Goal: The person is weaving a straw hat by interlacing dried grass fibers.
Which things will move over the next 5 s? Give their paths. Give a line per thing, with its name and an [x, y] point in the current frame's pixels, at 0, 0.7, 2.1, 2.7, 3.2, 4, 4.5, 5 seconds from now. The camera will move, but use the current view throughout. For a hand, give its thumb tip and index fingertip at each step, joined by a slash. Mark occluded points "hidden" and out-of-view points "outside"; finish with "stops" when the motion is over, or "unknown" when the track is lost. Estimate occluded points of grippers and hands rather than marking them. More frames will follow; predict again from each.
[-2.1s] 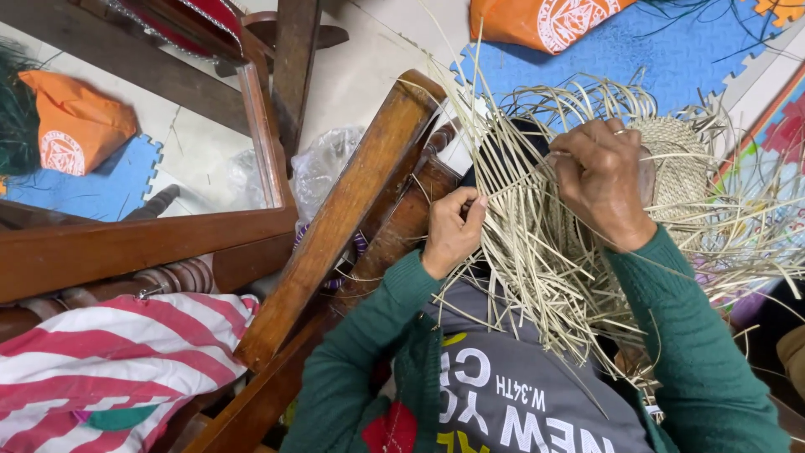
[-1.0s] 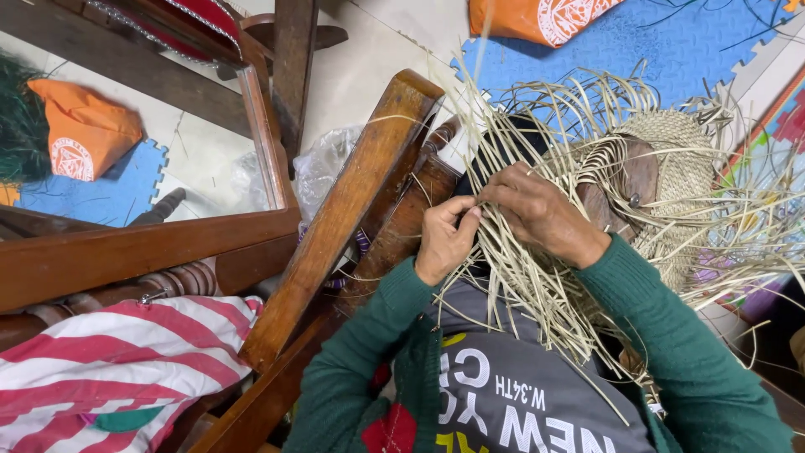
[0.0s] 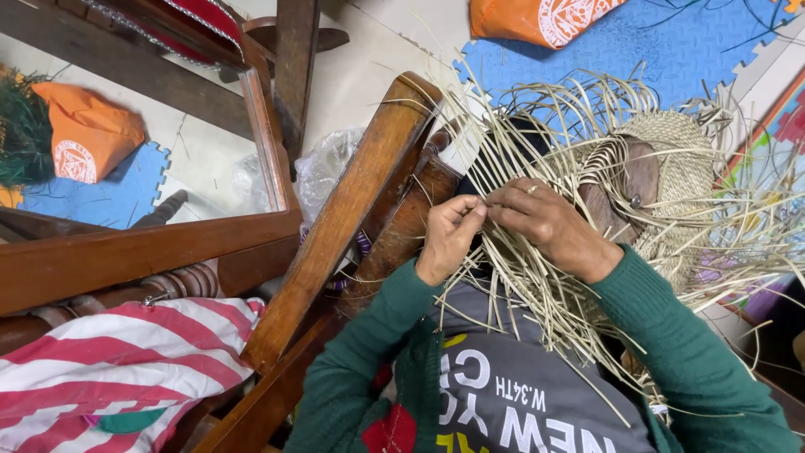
partly woven straw hat: [601, 208] [605, 210] [614, 211] [605, 213] [609, 216] [622, 213] [626, 213] [635, 221]
left hand: [481, 209]/[491, 212] [481, 206]/[491, 206] [498, 210]/[497, 209] [493, 181]/[487, 210] [499, 188]/[479, 207] [535, 283]/[542, 282] [518, 259]/[525, 264] [561, 208]/[575, 190]
right hand: [494, 220]/[484, 215] [497, 204]/[485, 207] [503, 189]/[490, 198] [531, 247]/[513, 245] [551, 348]/[532, 330] [554, 285]/[545, 280] [532, 267]/[518, 263] [641, 173]/[651, 153]

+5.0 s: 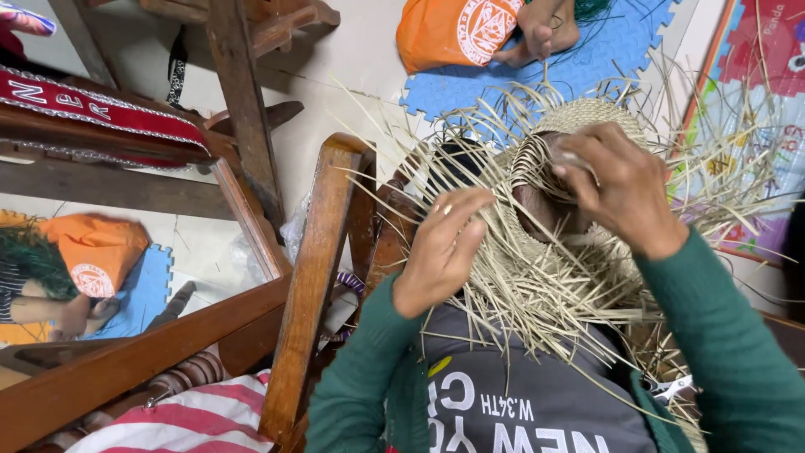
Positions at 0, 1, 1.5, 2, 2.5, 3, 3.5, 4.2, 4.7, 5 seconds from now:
partly woven straw hat: [556, 214] [568, 200] [557, 211] [563, 204] [563, 213] [569, 213] [556, 209] [551, 211] stops
left hand: [478, 223]/[493, 201] [505, 199]/[506, 201] [506, 200]/[505, 207] [510, 198]/[512, 186] [501, 190]/[493, 209] [497, 207]/[494, 195] [481, 198]/[473, 208] [489, 199]/[494, 200] [483, 207]/[490, 209] [484, 204]/[494, 205]
right hand: [555, 167]/[556, 148] [522, 209]/[523, 199] [495, 71]/[497, 83] [513, 196]/[504, 183] [506, 208]/[497, 215] [433, 294]/[425, 285] [533, 222]/[530, 206] [521, 212]/[510, 194] [483, 210]/[485, 197] [493, 224]/[484, 211]

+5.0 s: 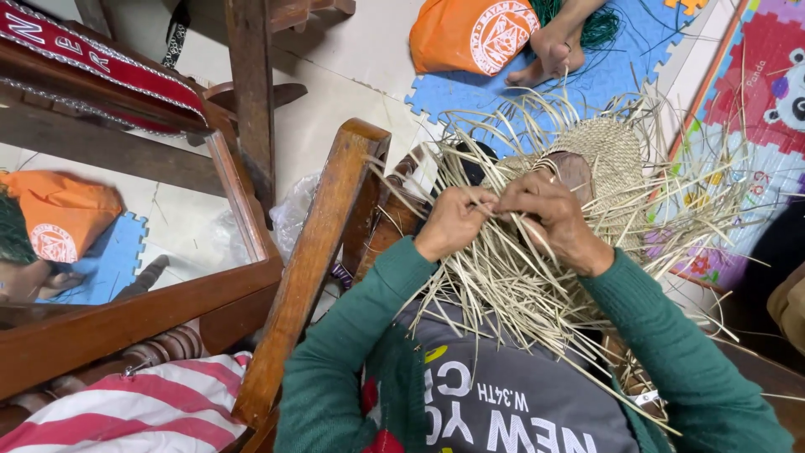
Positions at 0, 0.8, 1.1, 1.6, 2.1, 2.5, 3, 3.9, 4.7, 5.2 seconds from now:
left hand: [495, 203]/[505, 205] [502, 200]/[506, 198] [501, 202]/[503, 212] [503, 194]/[507, 204] [514, 187]/[509, 204] [518, 192]/[514, 206] [509, 197]/[503, 210] [519, 189]/[516, 190] [488, 214]/[477, 209] [464, 218]/[463, 221]
right hand: [506, 223]/[496, 210] [505, 203]/[504, 189] [516, 197]/[516, 194] [507, 195]/[509, 192] [516, 220]/[515, 210] [503, 173]/[511, 176] [509, 181]/[506, 179] [553, 196]/[533, 189] [544, 230]/[526, 226] [505, 199]/[489, 199]

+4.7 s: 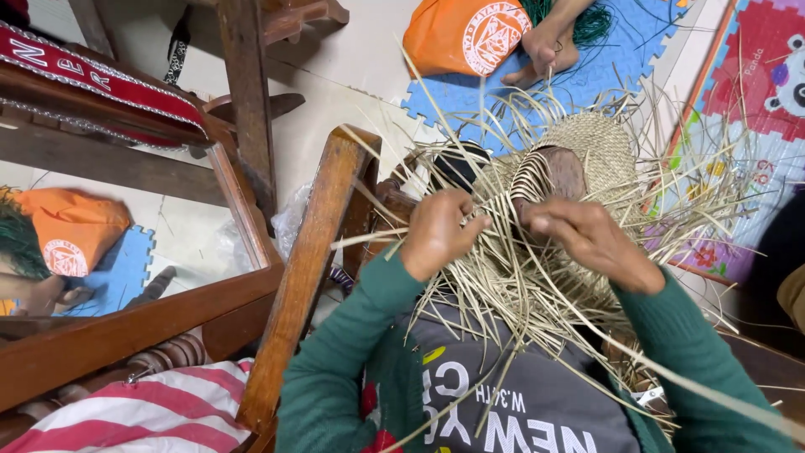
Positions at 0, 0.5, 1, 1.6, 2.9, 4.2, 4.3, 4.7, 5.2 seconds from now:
partly woven straw hat: [553, 214] [547, 214] [531, 220] [529, 217] [533, 225] [529, 228] [531, 226] [527, 227] [525, 222]
left hand: [479, 212]/[469, 208] [456, 217]/[456, 219] [414, 243]/[418, 236] [432, 223]/[435, 225] [450, 223]/[423, 236] [444, 222]/[448, 223] [442, 224]/[446, 222] [434, 232]/[436, 228] [430, 235]/[429, 238]
right hand: [533, 225]/[515, 222] [496, 197]/[480, 197] [477, 199]/[474, 189] [538, 223]/[529, 222] [585, 352]/[575, 338] [457, 219]/[456, 206] [460, 229]/[456, 220] [449, 235]/[448, 219] [437, 236]/[424, 229]

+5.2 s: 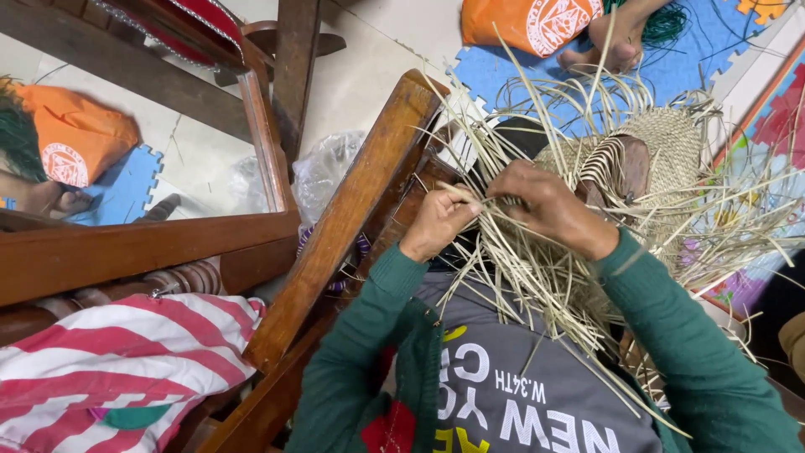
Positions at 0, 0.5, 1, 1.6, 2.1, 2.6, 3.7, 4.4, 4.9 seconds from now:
left hand: [483, 205]/[482, 208] [479, 207]/[488, 202] [483, 203]/[488, 207] [493, 200]/[498, 198] [485, 210]/[493, 208] [496, 199]/[503, 199] [502, 196]/[501, 203] [504, 191]/[505, 197] [500, 200]/[496, 216]
right hand: [495, 207]/[485, 197] [496, 212]/[486, 212] [489, 205]/[480, 199] [501, 189]/[496, 184] [501, 192]/[494, 193] [509, 191]/[498, 190] [509, 174]/[507, 179] [505, 227]/[498, 230] [510, 181]/[502, 182]

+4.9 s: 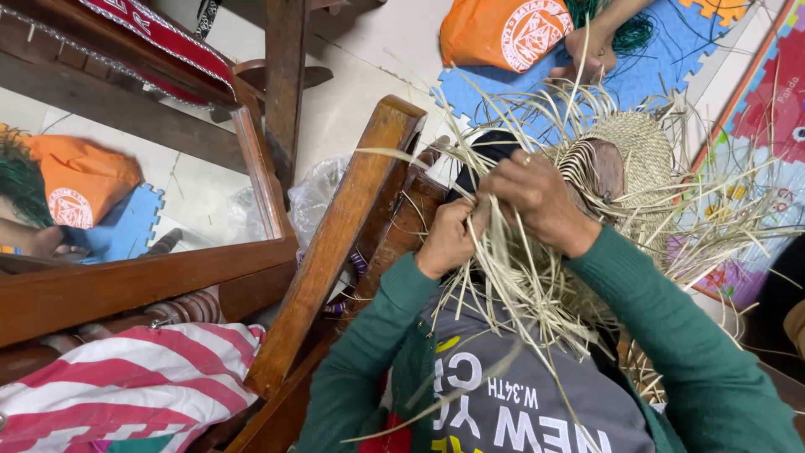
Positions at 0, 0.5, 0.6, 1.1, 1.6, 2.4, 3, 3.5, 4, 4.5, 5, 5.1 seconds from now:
left hand: [483, 211]/[480, 227] [485, 205]/[490, 197] [488, 204]/[492, 198] [479, 194]/[485, 214] [483, 197]/[479, 213] [488, 206]/[489, 208] [491, 200]/[487, 195] [491, 196]/[489, 199] [488, 201]/[482, 222] [485, 202]/[489, 204] [488, 196]/[496, 197] [488, 204]/[498, 202]
right hand: [489, 192]/[481, 194] [492, 222]/[486, 204] [494, 216]/[487, 202] [488, 225]/[483, 216] [488, 195]/[481, 191] [495, 209]/[498, 209] [495, 193]/[500, 188] [480, 253]/[482, 255] [511, 191]/[510, 195] [487, 192]/[483, 179] [521, 212]/[504, 191] [507, 202]/[487, 195]

